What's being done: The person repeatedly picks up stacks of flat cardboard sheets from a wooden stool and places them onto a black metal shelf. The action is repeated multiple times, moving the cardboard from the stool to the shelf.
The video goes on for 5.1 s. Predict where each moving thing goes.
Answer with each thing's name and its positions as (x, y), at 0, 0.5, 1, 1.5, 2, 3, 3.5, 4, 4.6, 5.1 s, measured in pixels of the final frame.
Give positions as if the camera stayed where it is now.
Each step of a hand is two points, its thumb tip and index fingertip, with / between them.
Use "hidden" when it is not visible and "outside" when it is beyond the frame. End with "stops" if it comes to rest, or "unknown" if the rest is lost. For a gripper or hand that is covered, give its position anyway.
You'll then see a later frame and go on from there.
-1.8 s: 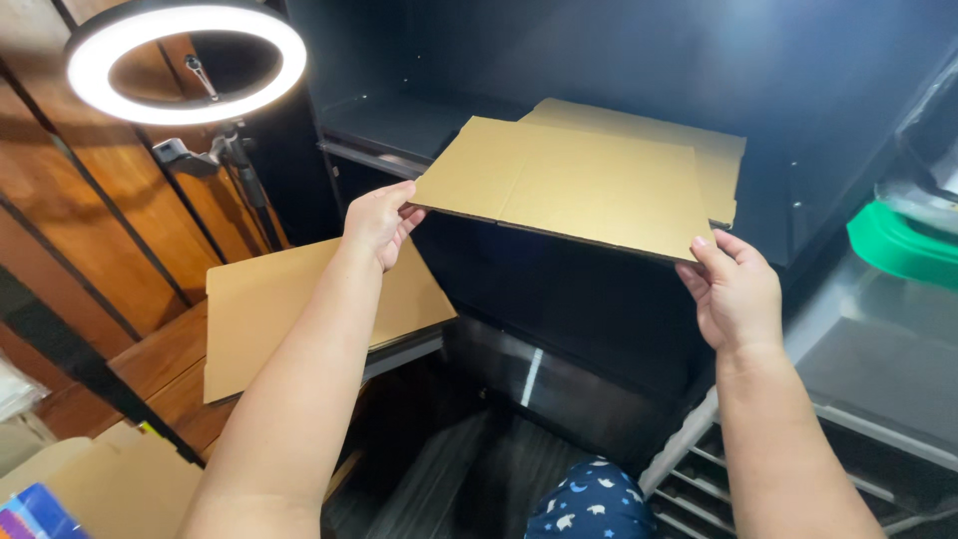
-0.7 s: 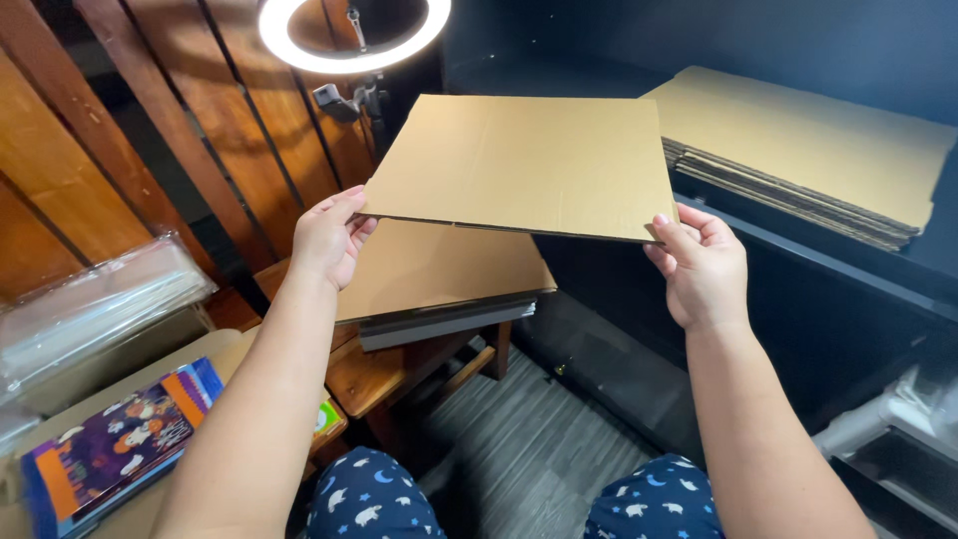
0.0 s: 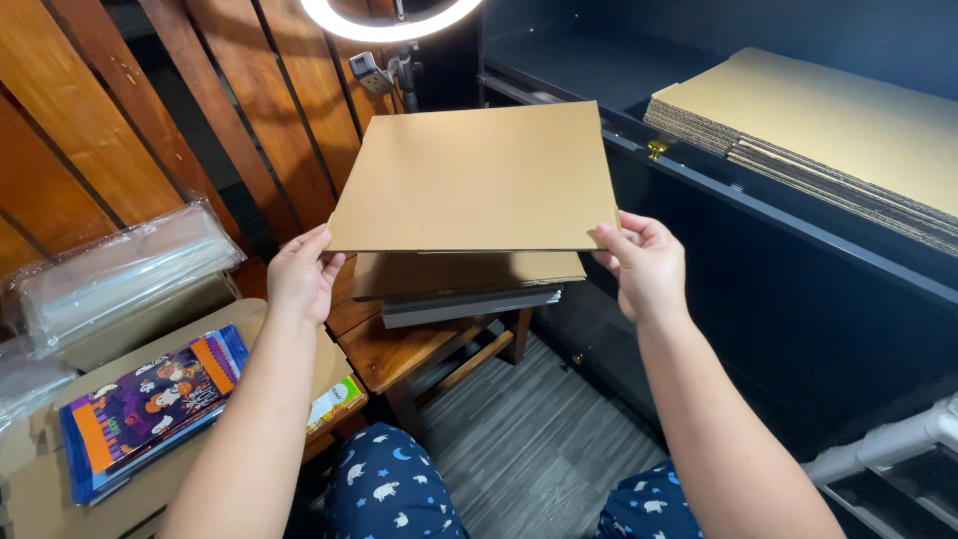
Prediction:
flat brown cardboard sheet: (477, 178) (447, 216) (462, 224) stops
left hand: (329, 230)/(329, 225) (322, 259)/(320, 262) (356, 274)/(349, 272) (358, 283)/(351, 279) (357, 285)/(343, 274) (411, 276)/(407, 269) (412, 278)/(406, 274) stops
right hand: (596, 223)/(614, 214) (557, 247)/(570, 240) (574, 251)/(579, 244) (574, 259)/(578, 251) (573, 263)/(582, 249) (545, 277)/(545, 265) (540, 281)/(544, 268) (539, 281)/(545, 269) (537, 303)/(545, 267) (538, 309)/(546, 266)

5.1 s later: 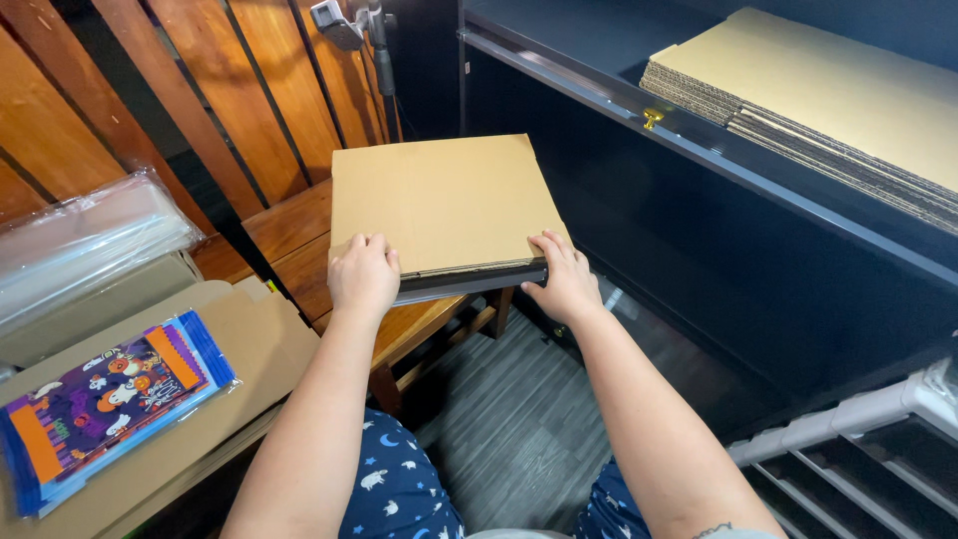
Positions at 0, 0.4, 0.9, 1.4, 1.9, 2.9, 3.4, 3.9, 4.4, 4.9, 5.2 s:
flat brown cardboard sheet: (442, 204) (439, 202) (438, 202) (440, 202) (461, 202) stops
flat brown cardboard sheet: (823, 87) (823, 87) (823, 87) (823, 87) (823, 87) (823, 87) (848, 87) (846, 89) (847, 100) (819, 119) (813, 122)
left hand: (392, 253)/(385, 255) (394, 253)/(387, 254) (394, 255)/(388, 255) (396, 254)/(386, 250) (401, 254)/(391, 251) (652, 103)/(644, 89) (667, 76)/(664, 55) (667, 84)/(660, 60) (658, 60)/(634, 75) (635, 86)/(625, 100) (623, 86)/(613, 102)
right hand: (525, 287)/(533, 241) (525, 285)/(533, 240) (523, 286)/(533, 241) (527, 280)/(534, 240) (634, 242)/(638, 223) outside outside outside outside outside outside

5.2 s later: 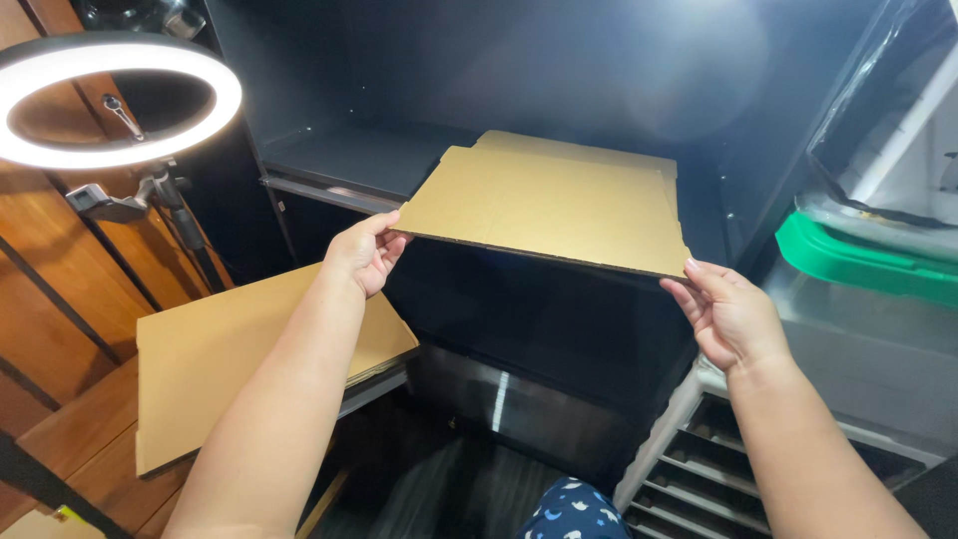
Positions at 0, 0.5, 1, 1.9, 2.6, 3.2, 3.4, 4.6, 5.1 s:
flat brown cardboard sheet: (546, 207) (501, 210) (373, 234) (217, 320) (257, 327) (265, 341) (265, 344) (259, 347) (253, 351)
left hand: (399, 208)/(398, 220) (341, 223)/(339, 236) (185, 298)/(188, 312) (7, 435)/(9, 451) (111, 435)/(110, 438) (134, 449)/(127, 448) (137, 451)/(127, 451) (208, 457)/(165, 427) (192, 460)/(148, 432)
right hand: (689, 259)/(692, 267) (646, 258)/(651, 259) (526, 256)/(533, 252) (383, 306)/(393, 297) (401, 326)/(407, 317) (405, 338)/(411, 329) (406, 342)/(410, 331) (388, 373)/(386, 344) (381, 373)/(382, 341)

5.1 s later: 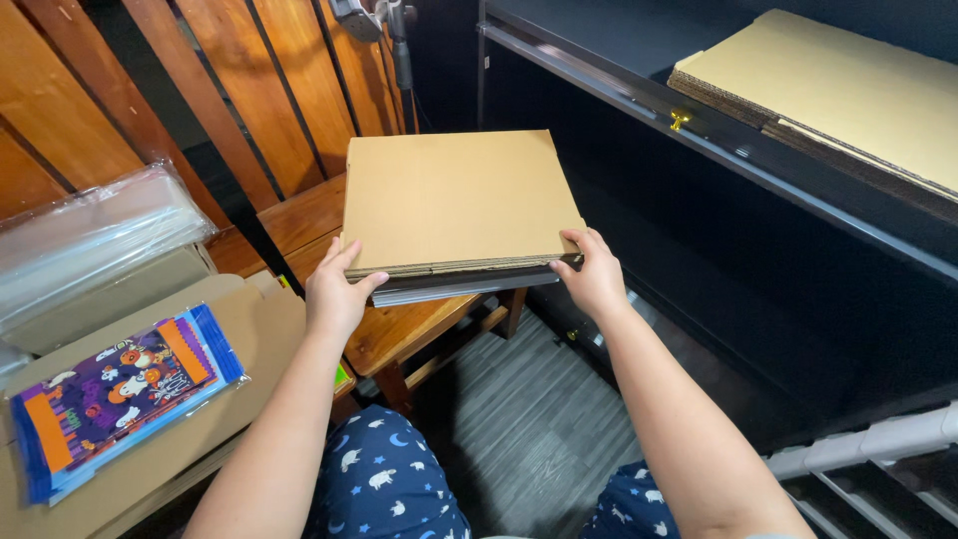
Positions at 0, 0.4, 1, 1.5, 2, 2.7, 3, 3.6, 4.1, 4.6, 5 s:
flat brown cardboard sheet: (844, 87) (844, 87) (844, 87) (844, 87) (844, 87) (844, 87) (844, 87) (906, 94) stops
left hand: (384, 277)/(357, 241) (377, 276)/(354, 244) (378, 276)/(349, 240) (380, 278)/(349, 241) (378, 278)/(349, 243) (463, 225)/(455, 202) (556, 184)/(555, 175) (715, 90)/(667, 71) (725, 73)/(675, 65) (717, 68)/(679, 58) (721, 69)/(685, 59)
right hand: (554, 262)/(564, 231) (556, 262)/(565, 231) (559, 263)/(571, 231) (562, 259)/(576, 228) (564, 256)/(574, 230) (707, 229)/(707, 211) (940, 204)/(945, 187) outside outside outside outside

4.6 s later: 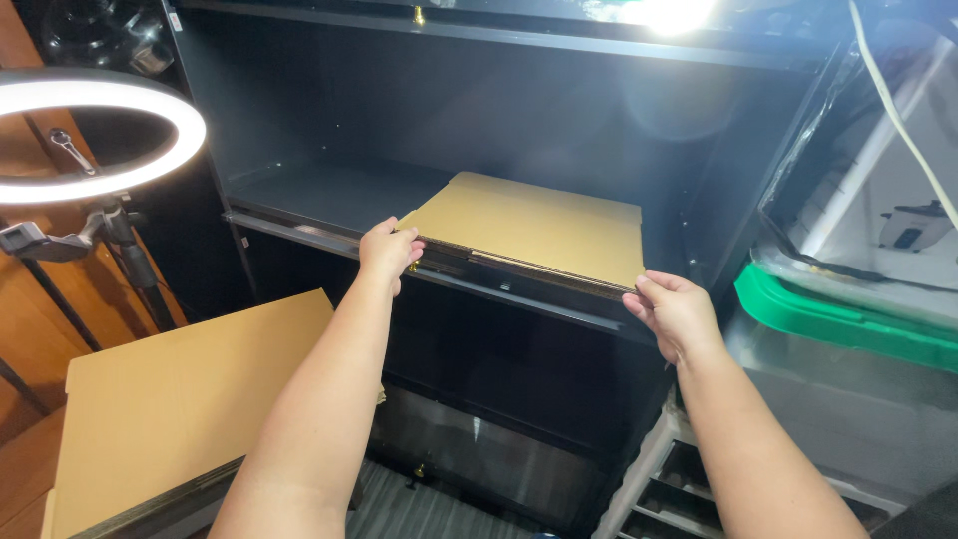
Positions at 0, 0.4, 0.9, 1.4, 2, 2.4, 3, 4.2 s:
flat brown cardboard sheet: (531, 228) (531, 228) (523, 243) (521, 246) (465, 254) (361, 267) (224, 305) (177, 366)
left hand: (412, 230)/(389, 225) (414, 231)/(392, 225) (395, 232)/(384, 238) (388, 241)/(381, 250) (318, 257)/(313, 264) (182, 301)/(180, 305) outside outside
right hand: (639, 278)/(648, 276) (641, 280)/(651, 278) (644, 290)/(657, 289) (645, 298)/(649, 299) (602, 300)/(607, 298) (512, 297)/(518, 292) (397, 315)/(406, 306) (343, 359)/(354, 352)

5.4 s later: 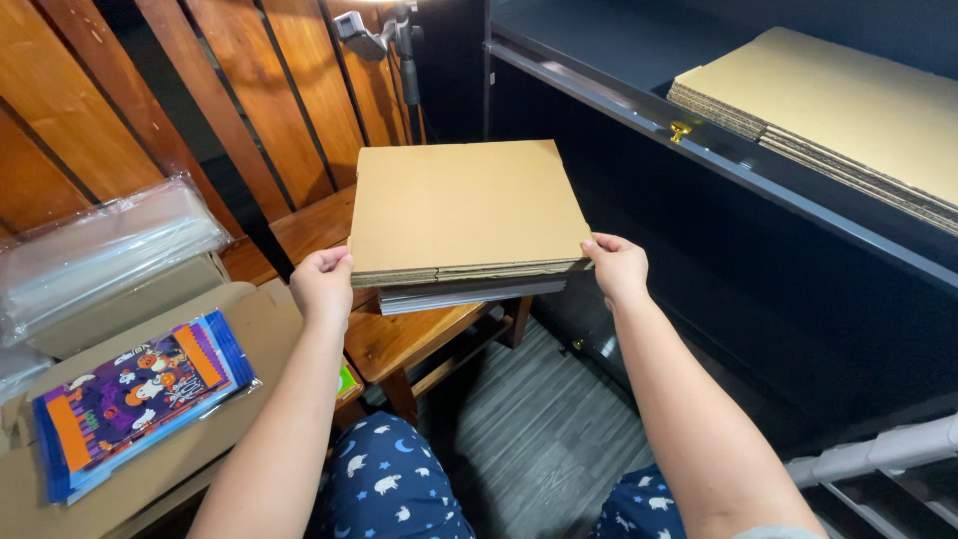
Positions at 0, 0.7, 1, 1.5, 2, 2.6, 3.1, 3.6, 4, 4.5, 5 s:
left hand: (351, 260)/(345, 250) (368, 268)/(363, 256) (425, 293)/(421, 259) (430, 296)/(424, 252) (429, 293)/(421, 258) (426, 292)/(421, 259) (428, 295)/(422, 259) (428, 294)/(423, 261) (429, 292)/(422, 254) (441, 310)/(427, 258) (541, 246)/(524, 231)
right hand: (585, 241)/(592, 235) (569, 253)/(579, 232) (536, 283)/(538, 250) (528, 299)/(531, 251) (530, 298)/(532, 250) (528, 301)/(532, 251) (527, 304)/(533, 251) (527, 302)/(534, 250) (533, 293)/(538, 250) (678, 269)/(681, 251) outside

